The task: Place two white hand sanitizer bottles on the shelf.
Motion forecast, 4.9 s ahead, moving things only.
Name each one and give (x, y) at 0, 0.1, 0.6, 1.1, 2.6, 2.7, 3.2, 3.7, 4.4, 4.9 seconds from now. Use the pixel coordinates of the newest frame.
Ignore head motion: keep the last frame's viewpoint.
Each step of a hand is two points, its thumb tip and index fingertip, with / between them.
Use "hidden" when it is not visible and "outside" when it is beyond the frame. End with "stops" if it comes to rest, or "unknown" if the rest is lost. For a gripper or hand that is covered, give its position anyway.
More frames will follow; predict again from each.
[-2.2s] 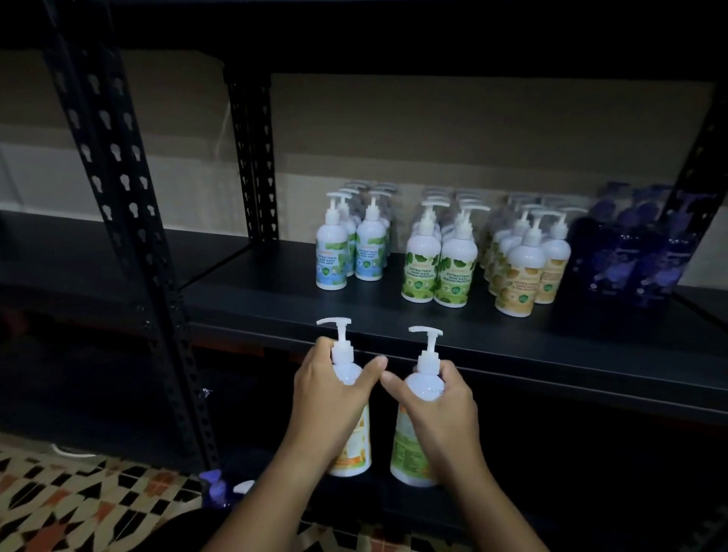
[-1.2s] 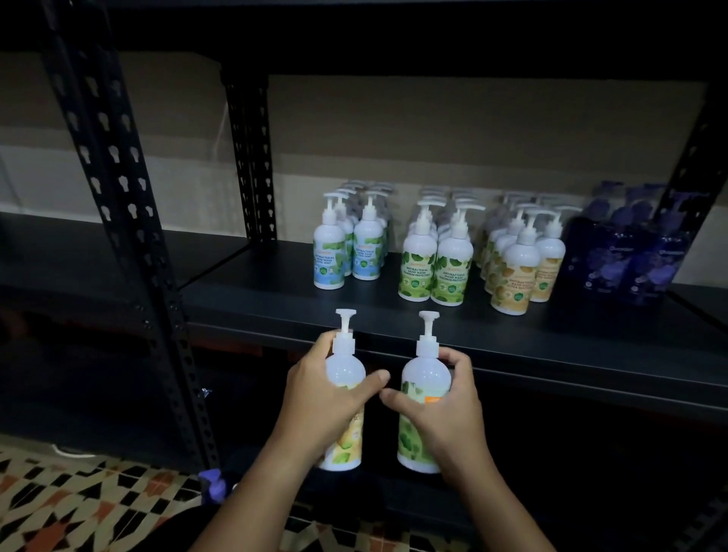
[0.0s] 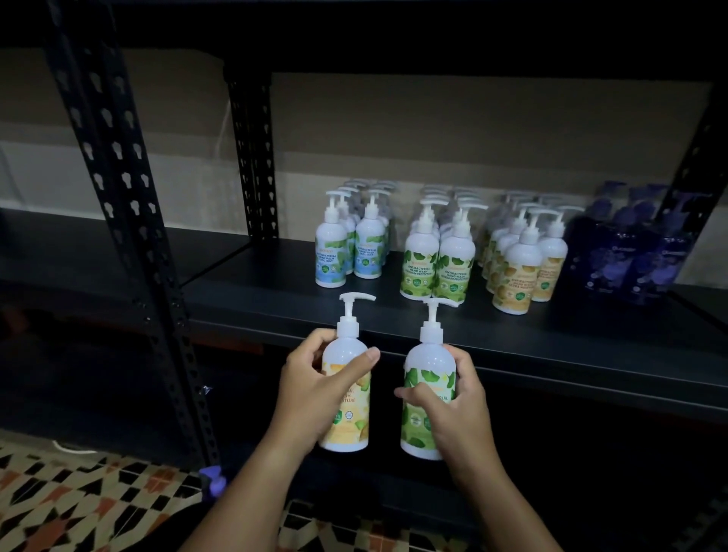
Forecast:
white pump bottle with orange label: (346, 393) (350, 391) (361, 369) (361, 310) (353, 310) (353, 310) (356, 311) (439, 320) (552, 316) (549, 310)
white pump bottle with green label: (428, 396) (428, 397) (430, 379) (443, 304) (437, 271) stops
left hand: (378, 352)/(357, 347) (380, 351)/(366, 345) (387, 331)/(369, 323) (376, 265)/(355, 263) (360, 261)/(340, 268) (360, 261)/(340, 268) (367, 262)/(344, 266) (476, 279)/(445, 268) (632, 297)/(588, 273) (596, 326)/(564, 267)
right hand: (398, 394)/(422, 355) (402, 393)/(424, 354) (405, 377)/(429, 333) (420, 308)/(447, 264) (419, 297)/(457, 281) (420, 296)/(456, 280) (418, 299)/(455, 282) (535, 329)/(545, 327) (601, 333)/(622, 316) (597, 330)/(617, 313)

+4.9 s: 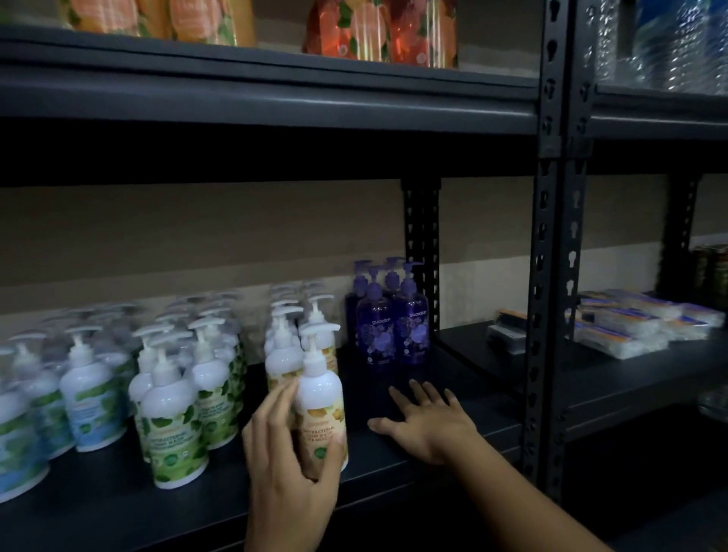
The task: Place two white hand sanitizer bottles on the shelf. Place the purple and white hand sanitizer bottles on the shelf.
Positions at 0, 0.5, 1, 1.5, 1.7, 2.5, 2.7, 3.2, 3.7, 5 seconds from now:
white pump bottle with orange label: (321, 417) (334, 394) (331, 371) stops
left hand: (341, 439)/(297, 379) (350, 426)/(334, 368) (336, 403)/(325, 352) (333, 401)/(322, 351) (337, 401)/(320, 349) (345, 388)/(281, 330) (338, 402)/(277, 339) outside outside outside
right hand: (371, 419)/(392, 386) (370, 419)/(392, 387) (371, 419)/(392, 386) (370, 418)/(393, 385) (369, 419)/(392, 386) (370, 417)/(392, 386) (369, 418)/(390, 389) (276, 527)/(278, 515) outside outside

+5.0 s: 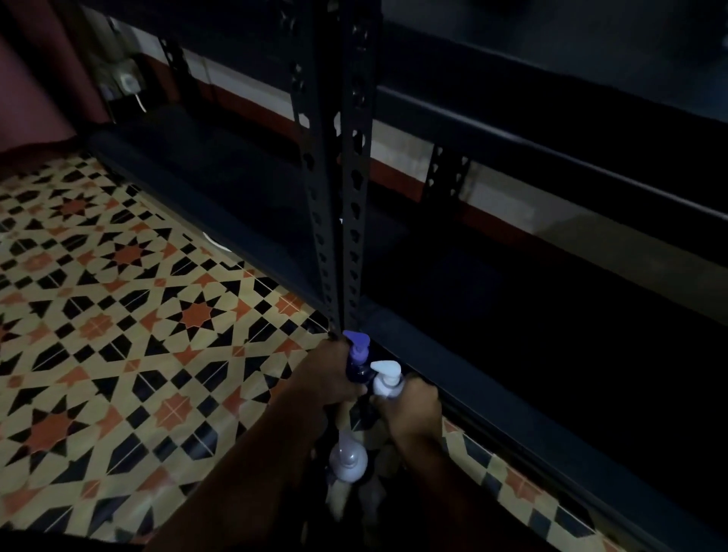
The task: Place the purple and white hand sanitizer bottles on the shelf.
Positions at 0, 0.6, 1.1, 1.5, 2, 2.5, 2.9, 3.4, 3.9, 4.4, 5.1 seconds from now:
purple pump bottle: (358, 370) (434, 392) outside hidden hidden outside outside outside hidden hidden hidden
white pump bottle with blue label: (387, 387) (506, 420) hidden hidden hidden hidden hidden hidden hidden hidden hidden
left hand: (361, 392)/(358, 364) (477, 418)/(441, 348) unknown
right hand: (373, 391)/(398, 391) (477, 400)/(519, 401) unknown

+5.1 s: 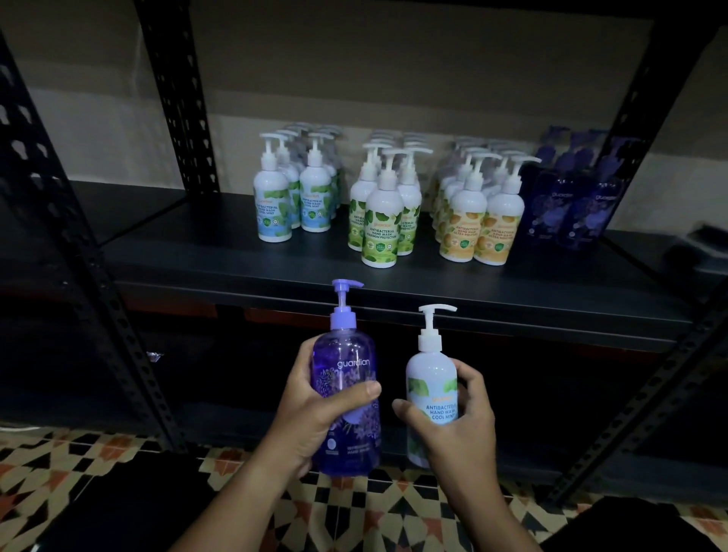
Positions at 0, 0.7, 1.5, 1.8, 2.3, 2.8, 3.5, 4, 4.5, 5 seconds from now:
purple pump bottle: (345, 397) (316, 366) (187, 224) (188, 216) (196, 215) (194, 217) (194, 221) (228, 214) (382, 219) (562, 238)
white pump bottle with blue label: (432, 403) (405, 380) (291, 229) (297, 229) (302, 210) stops
left hand: (376, 393)/(349, 342) (353, 361)/(326, 308) (220, 202)/(196, 192) (215, 193)/(197, 190) (226, 194)/(201, 188) (220, 195)/(196, 190) (230, 197)/(199, 192) (255, 189)/(234, 185) (411, 200)/(379, 186) (604, 227)/(552, 192)
right hand: (394, 409)/(435, 366) (371, 380)/(411, 343) (268, 228)/(306, 195) (281, 262)/(316, 204) (286, 245)/(314, 222) (291, 239)/(317, 221) (294, 237)/(318, 220) (303, 250)/(317, 230) (503, 273)/(513, 270) (586, 281)/(607, 270)

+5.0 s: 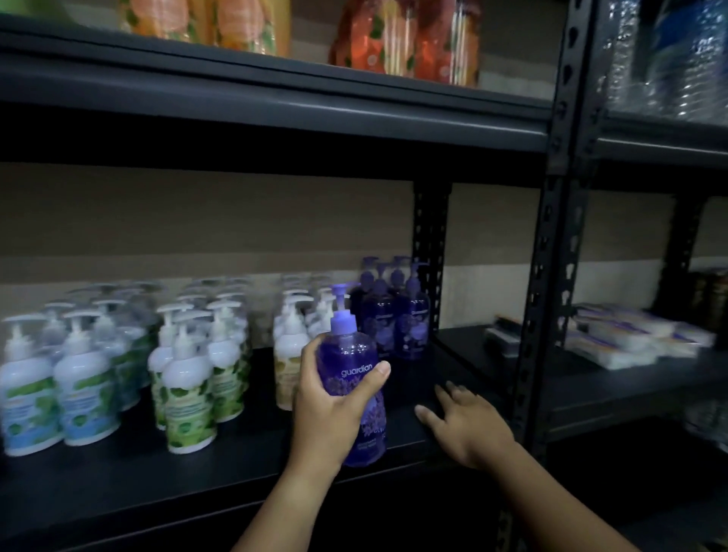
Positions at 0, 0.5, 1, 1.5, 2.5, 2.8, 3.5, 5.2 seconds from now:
purple pump bottle: (351, 394) (402, 369) (398, 335) (392, 330) (394, 329) (394, 329) (388, 343) (388, 343)
left hand: (393, 368)/(348, 337) (432, 365)/(391, 323) (424, 359)/(388, 324) (422, 357)/(373, 325) (413, 369)/(369, 322) (417, 371)/(368, 325) outside/(235, 534) outside
right hand: (418, 402)/(437, 381) (423, 397)/(434, 375) (422, 392)/(430, 370) (420, 388)/(430, 366) (420, 389)/(429, 367) (420, 389)/(429, 367) (267, 538)/(261, 545) outside

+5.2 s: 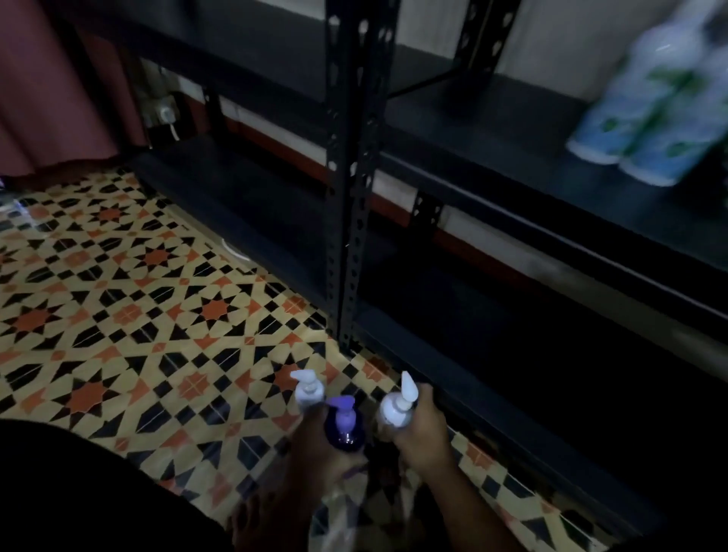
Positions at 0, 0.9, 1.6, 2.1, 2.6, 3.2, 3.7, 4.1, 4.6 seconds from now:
purple pump bottle: (345, 430) outside outside outside outside outside outside outside outside
white pump bottle with orange label: (396, 412) outside outside outside outside outside outside outside outside
left hand: (363, 455)/(353, 426) outside outside outside outside outside outside outside outside
right hand: (382, 429)/(398, 395) outside outside outside outside outside outside outside outside

